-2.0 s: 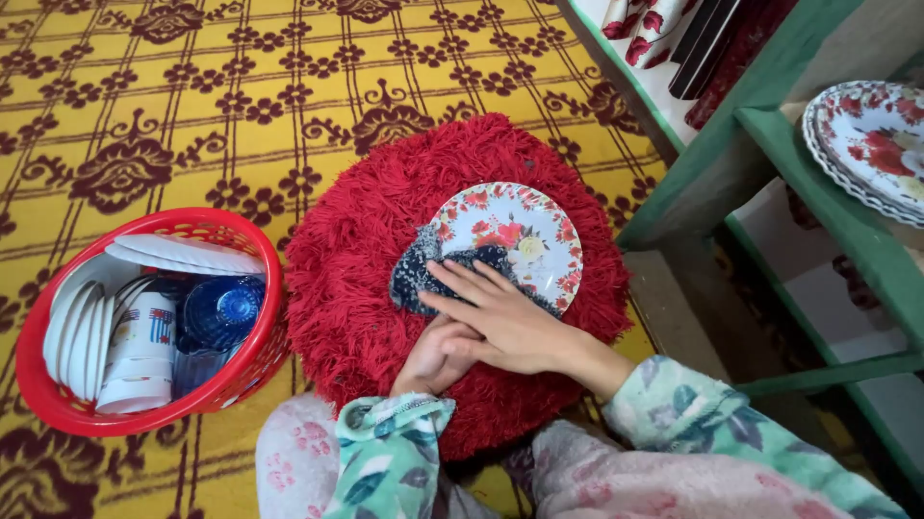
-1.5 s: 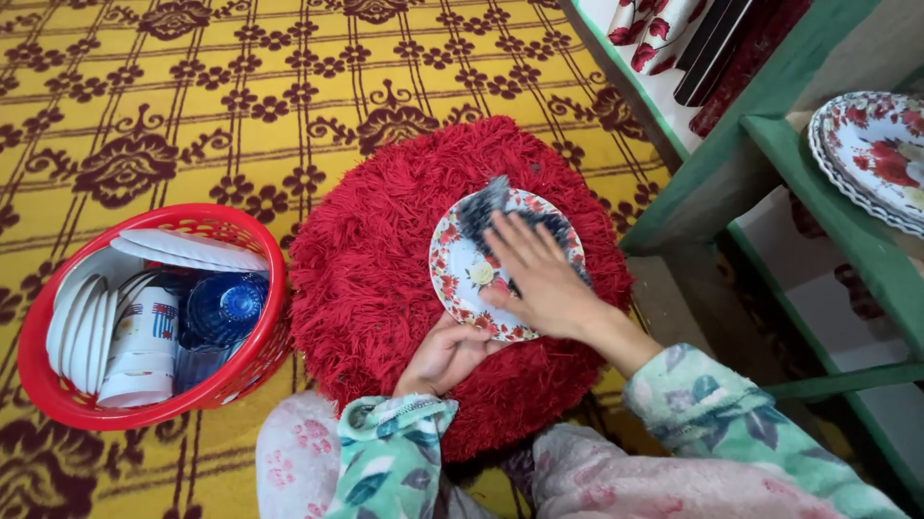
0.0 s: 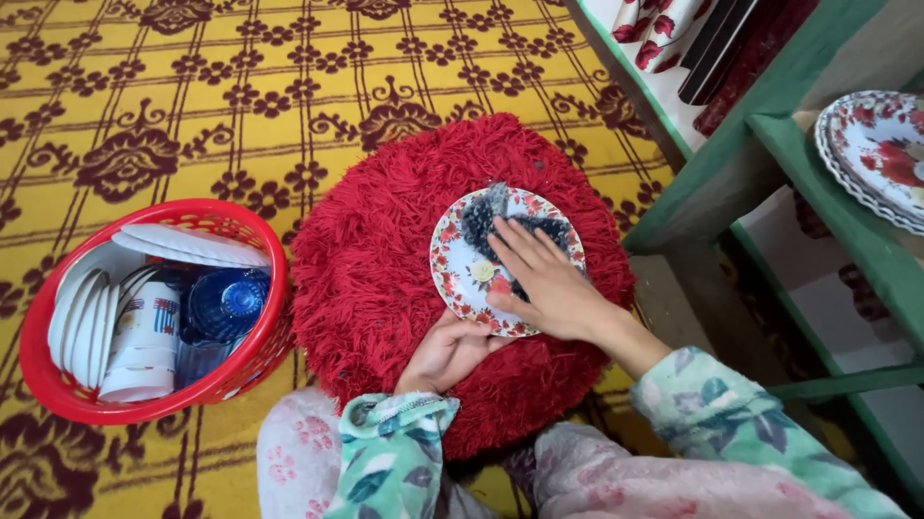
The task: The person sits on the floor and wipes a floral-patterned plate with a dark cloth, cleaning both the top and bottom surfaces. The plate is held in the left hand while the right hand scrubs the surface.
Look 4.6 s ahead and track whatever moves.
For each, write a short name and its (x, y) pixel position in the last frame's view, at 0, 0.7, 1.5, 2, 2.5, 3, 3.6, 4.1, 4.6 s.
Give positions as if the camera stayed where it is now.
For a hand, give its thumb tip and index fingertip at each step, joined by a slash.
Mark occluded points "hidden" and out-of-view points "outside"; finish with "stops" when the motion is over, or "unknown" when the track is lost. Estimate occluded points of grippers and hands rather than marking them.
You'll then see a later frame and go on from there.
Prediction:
dark speckled cloth: (508, 231) (507, 228) (521, 225) (476, 289) (516, 268) (546, 277) (533, 298) (529, 305) (477, 334)
left hand: (492, 328)/(492, 267) (490, 330)/(490, 270) (492, 332)/(492, 275) (485, 333)/(486, 286) (490, 338)/(490, 280) (492, 337)/(491, 277) (490, 337)/(488, 279) (488, 316)/(493, 274) (444, 280)/(489, 287)
right hand: (487, 305)/(487, 242) (489, 299)/(490, 237) (503, 280)/(506, 233) (491, 300)/(476, 302) (517, 291)/(507, 269) (553, 270)/(544, 271) (555, 309)/(542, 308) (556, 318)/(542, 316) (472, 330)/(459, 325)

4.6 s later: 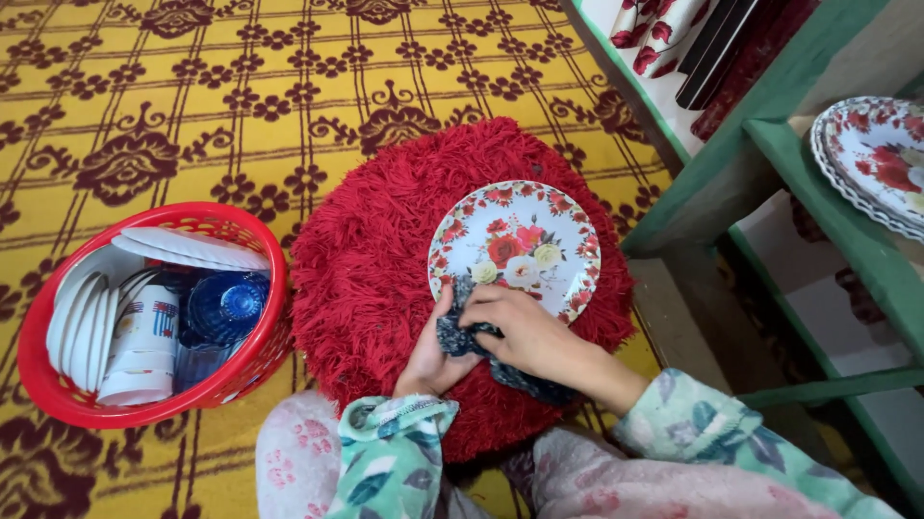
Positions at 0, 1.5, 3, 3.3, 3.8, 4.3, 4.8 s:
dark speckled cloth: (479, 337) (565, 277) (497, 255) (511, 250) (519, 231) (489, 275) (526, 245)
left hand: (447, 284)/(492, 291) (489, 309)/(495, 277) (457, 285)/(516, 310) (462, 289)/(504, 275) (467, 283)/(512, 273) (456, 281)/(500, 272) (462, 287)/(500, 270)
right hand: (475, 334)/(462, 329) (574, 279)/(561, 264) (462, 332)/(458, 265) (478, 330)/(481, 259) (481, 293)/(489, 235) (474, 319)/(464, 297) (545, 273)/(524, 255)

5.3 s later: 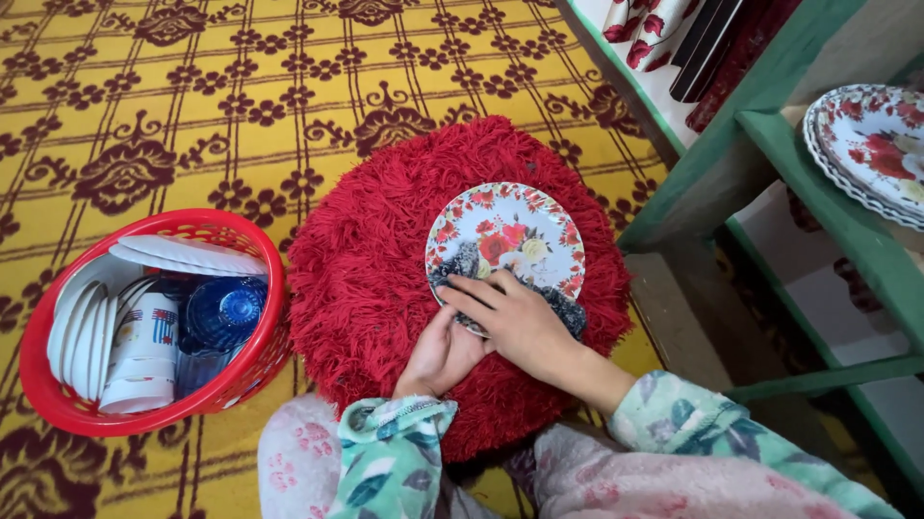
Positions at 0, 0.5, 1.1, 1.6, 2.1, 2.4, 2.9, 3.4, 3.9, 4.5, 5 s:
dark speckled cloth: (491, 285) (535, 230) (503, 269) (507, 270) (499, 262) (524, 256) (496, 280) (507, 269) (498, 270) (513, 261) (503, 271)
left hand: (463, 290)/(492, 282) (488, 327)/(483, 271) (483, 334)/(481, 270) (482, 336)/(478, 286) (480, 332)/(477, 291) (484, 331)/(479, 271) (476, 331)/(475, 294) (482, 330)/(481, 288) (486, 318)/(487, 277) (483, 317)/(480, 268) (482, 317)/(485, 281)
right hand: (460, 345)/(447, 292) (508, 273)/(503, 232) (475, 309)/(456, 271) (468, 337)/(465, 269) (468, 334)/(466, 263) (493, 313)/(497, 247) (467, 338)/(456, 282) (488, 317)/(473, 271) (483, 314)/(463, 275) (488, 306)/(479, 260) (482, 316)/(461, 277)

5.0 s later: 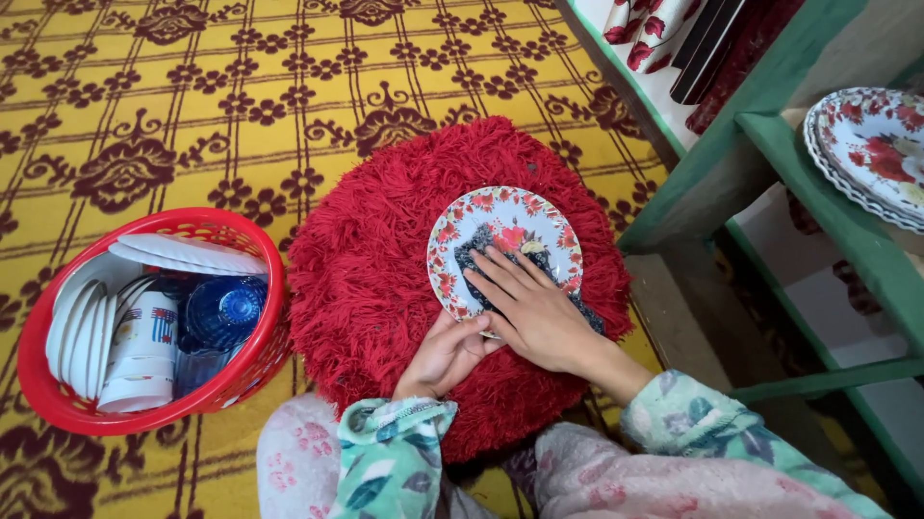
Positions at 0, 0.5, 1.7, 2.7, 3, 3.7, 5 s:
dark speckled cloth: (505, 271) (523, 254) (521, 258) (518, 258) (494, 283) (537, 253) (490, 300)
left hand: (484, 317)/(487, 280) (485, 320)/(484, 272) (485, 327)/(483, 270) (484, 328)/(480, 268) (478, 338)/(476, 283) (489, 331)/(484, 267) (487, 332)/(481, 289)
right hand: (484, 316)/(463, 277) (496, 296)/(488, 250) (491, 302)/(485, 253) (483, 308)/(483, 250) (477, 321)/(450, 292) (521, 272)/(503, 241) (485, 317)/(472, 312)

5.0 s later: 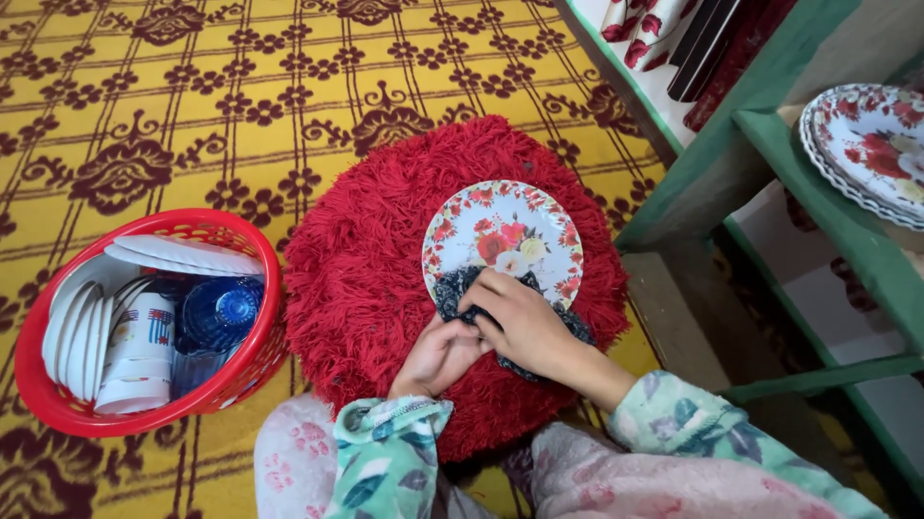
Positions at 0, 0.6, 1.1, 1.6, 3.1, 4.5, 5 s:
dark speckled cloth: (484, 300) (526, 263) (495, 291) (520, 273) (499, 290) stops
left hand: (482, 331)/(475, 289) (485, 332)/(484, 272) (481, 323)/(483, 280) (481, 321)/(481, 274) (471, 304)/(484, 281) (466, 301)/(489, 284) (465, 295)/(491, 285)
right hand: (479, 317)/(466, 312) (525, 272)/(514, 264) (489, 297)/(478, 296) (517, 285)/(507, 279) (496, 299)/(488, 298) (490, 311)/(485, 309) (496, 309)/(485, 306)

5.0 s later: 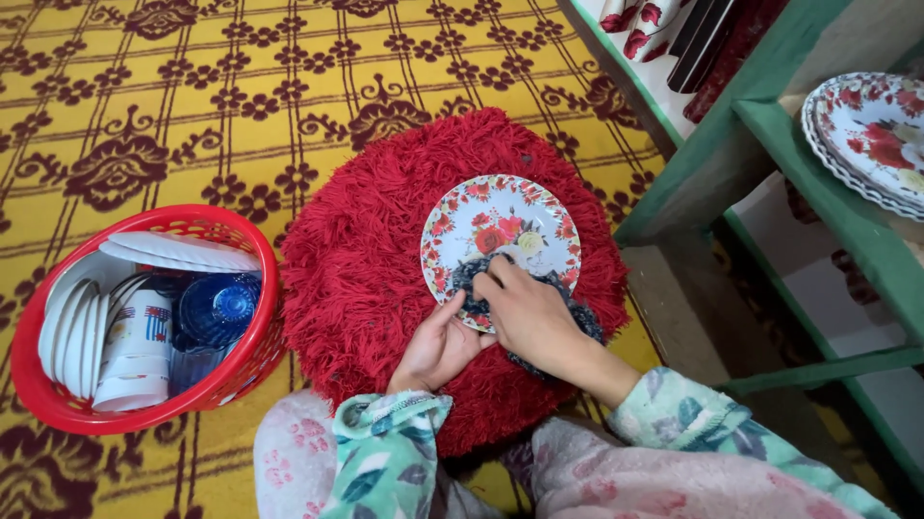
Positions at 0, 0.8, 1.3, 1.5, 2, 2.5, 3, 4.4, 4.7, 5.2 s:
left hand: (464, 289)/(490, 280) (461, 287)/(483, 292) (462, 287)/(492, 275) (459, 286)/(490, 284) (462, 288)/(488, 272) (461, 287)/(486, 275) (461, 288)/(487, 266) (462, 291)/(490, 289) (459, 286)/(491, 277) (461, 304)/(484, 298)
right hand: (495, 304)/(484, 301) (489, 311)/(477, 305) (505, 301)/(497, 294) (478, 332)/(486, 308) (517, 298)/(502, 292) (498, 306)/(489, 306) (518, 286)/(507, 282) (501, 309)/(489, 303) (513, 298)/(501, 292) (496, 308)/(482, 302)

